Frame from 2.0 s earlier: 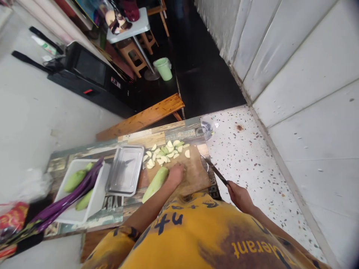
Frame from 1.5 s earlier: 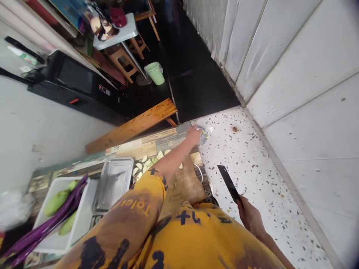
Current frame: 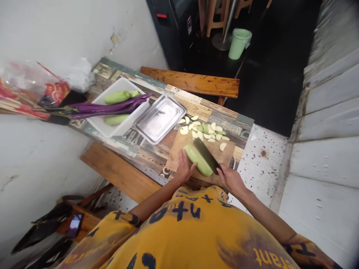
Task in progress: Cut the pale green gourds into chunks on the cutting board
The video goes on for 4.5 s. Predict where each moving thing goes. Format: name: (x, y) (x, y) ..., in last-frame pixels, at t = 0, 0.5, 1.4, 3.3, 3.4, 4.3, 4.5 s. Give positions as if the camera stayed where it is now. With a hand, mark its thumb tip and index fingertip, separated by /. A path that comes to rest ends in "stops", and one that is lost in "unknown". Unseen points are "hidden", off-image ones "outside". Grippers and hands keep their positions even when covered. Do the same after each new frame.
dark cleaver: (207, 156) (205, 157) (201, 157) (206, 163) (205, 163) (225, 162) (227, 163)
pale green gourd: (198, 160) (197, 161) (194, 160) (205, 155) stops
pale green gourd half: hidden hidden hidden (192, 166) (194, 167) (179, 152) (176, 150)
left hand: (194, 163)/(183, 149) (197, 161)/(187, 148) (197, 162)/(187, 148) (187, 164)/(188, 155) (186, 164)/(191, 157) unknown
right hand: (217, 169)/(217, 170) (216, 170)/(217, 171) (209, 168)/(211, 168) (215, 176)/(216, 173) (215, 176)/(216, 173) (232, 178)/(231, 179) (235, 179)/(234, 179)

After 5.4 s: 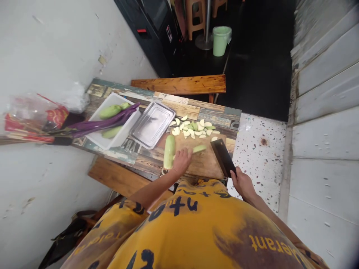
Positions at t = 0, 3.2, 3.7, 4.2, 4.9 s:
dark cleaver: (223, 158) (204, 158) (204, 159) (202, 160) (201, 161)
pale green gourd: (192, 151) (190, 162) (190, 162) (188, 164) (188, 165)
left hand: (188, 156)/(191, 149) (192, 159)/(197, 157) (192, 159)/(197, 157) (191, 160)/(195, 158) (190, 161)/(194, 159)
right hand: (232, 171)/(232, 173) (216, 176)/(214, 172) (215, 174)/(212, 170) (213, 175)/(211, 173) (212, 177)/(210, 175)

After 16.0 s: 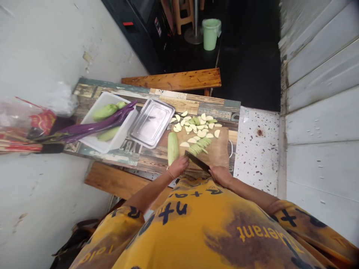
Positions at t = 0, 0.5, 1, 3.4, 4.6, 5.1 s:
dark cleaver: hidden (198, 144) (196, 126) (194, 152) (196, 153) (195, 156)
pale green gourd half: (173, 149) (173, 149) (171, 151) (179, 161) (179, 162) (177, 164)
left hand: (187, 163)/(189, 163) (189, 146)/(191, 145) (179, 137)/(177, 134) (187, 159)/(190, 154) stops

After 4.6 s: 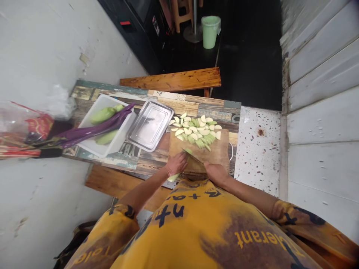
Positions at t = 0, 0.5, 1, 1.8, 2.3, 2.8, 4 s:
dark cleaver: (195, 157) (194, 159) (194, 163) (195, 156) (195, 152) (194, 152) (189, 152)
left hand: (187, 163)/(189, 157) (184, 163)/(188, 158) (183, 164)/(186, 161) (183, 170)/(184, 157) (186, 166)/(186, 152) (185, 156)/(185, 150) (184, 157)/(185, 155)

